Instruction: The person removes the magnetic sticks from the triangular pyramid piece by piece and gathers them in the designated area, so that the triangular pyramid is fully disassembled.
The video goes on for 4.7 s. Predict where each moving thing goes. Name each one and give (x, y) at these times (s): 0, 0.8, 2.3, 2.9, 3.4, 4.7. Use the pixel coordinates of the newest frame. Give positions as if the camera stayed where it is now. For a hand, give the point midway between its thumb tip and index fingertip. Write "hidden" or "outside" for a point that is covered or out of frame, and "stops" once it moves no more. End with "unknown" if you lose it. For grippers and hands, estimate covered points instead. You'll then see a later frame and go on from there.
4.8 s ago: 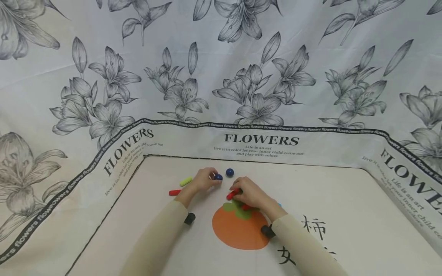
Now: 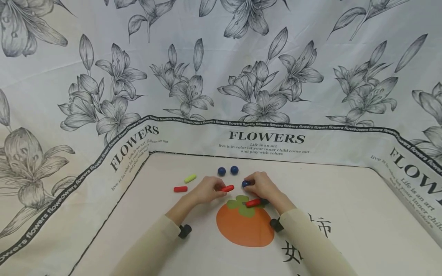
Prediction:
red magnetic stick: (228, 189) (201, 191) (173, 198) stops
left hand: (234, 192) (207, 194) (180, 194) (215, 192) (240, 195) (246, 188)
right hand: (251, 185) (251, 185) (253, 183) (257, 193) (256, 195) (256, 199)

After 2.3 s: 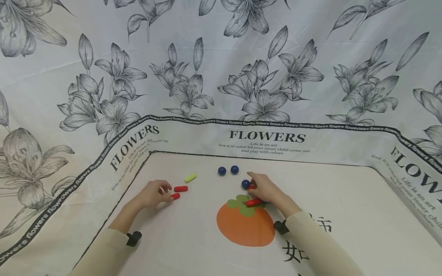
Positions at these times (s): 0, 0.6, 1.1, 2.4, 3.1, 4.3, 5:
dark blue magnetic ball: (246, 184) (244, 186) (242, 189) (239, 184) (234, 178) stops
red magnetic stick: (252, 187) (252, 189) (251, 193) (251, 195) stops
left hand: (181, 194) (216, 191) (241, 194) (247, 187) (241, 179) (258, 195) (259, 199)
right hand: (254, 182) (258, 192) (257, 194) (257, 197) (258, 198) (268, 197) (269, 198)

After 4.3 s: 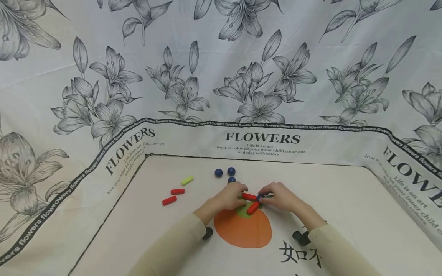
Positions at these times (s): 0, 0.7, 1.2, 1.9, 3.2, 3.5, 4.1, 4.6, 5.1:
red magnetic stick: (249, 197) (250, 197) (249, 196) (225, 197) (187, 201) stops
left hand: (254, 196) (255, 200) (255, 199) (233, 201) (194, 203) (202, 196) (245, 203) (257, 207) (256, 205)

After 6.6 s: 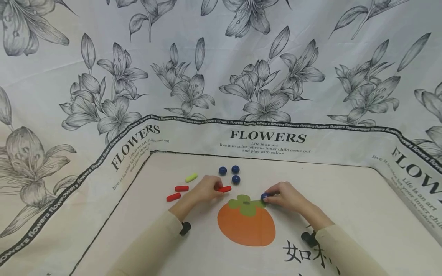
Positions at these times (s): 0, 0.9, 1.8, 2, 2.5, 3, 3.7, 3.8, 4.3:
red magnetic stick: (224, 189) (205, 184) stops
light blue magnetic stick: hidden hidden (266, 209) (266, 208) (261, 205) (258, 200) (258, 200) (256, 201) (227, 201)
left hand: (231, 193) (211, 186) (211, 184) (217, 181) (242, 196) (261, 203) (263, 202) (259, 203) (235, 204)

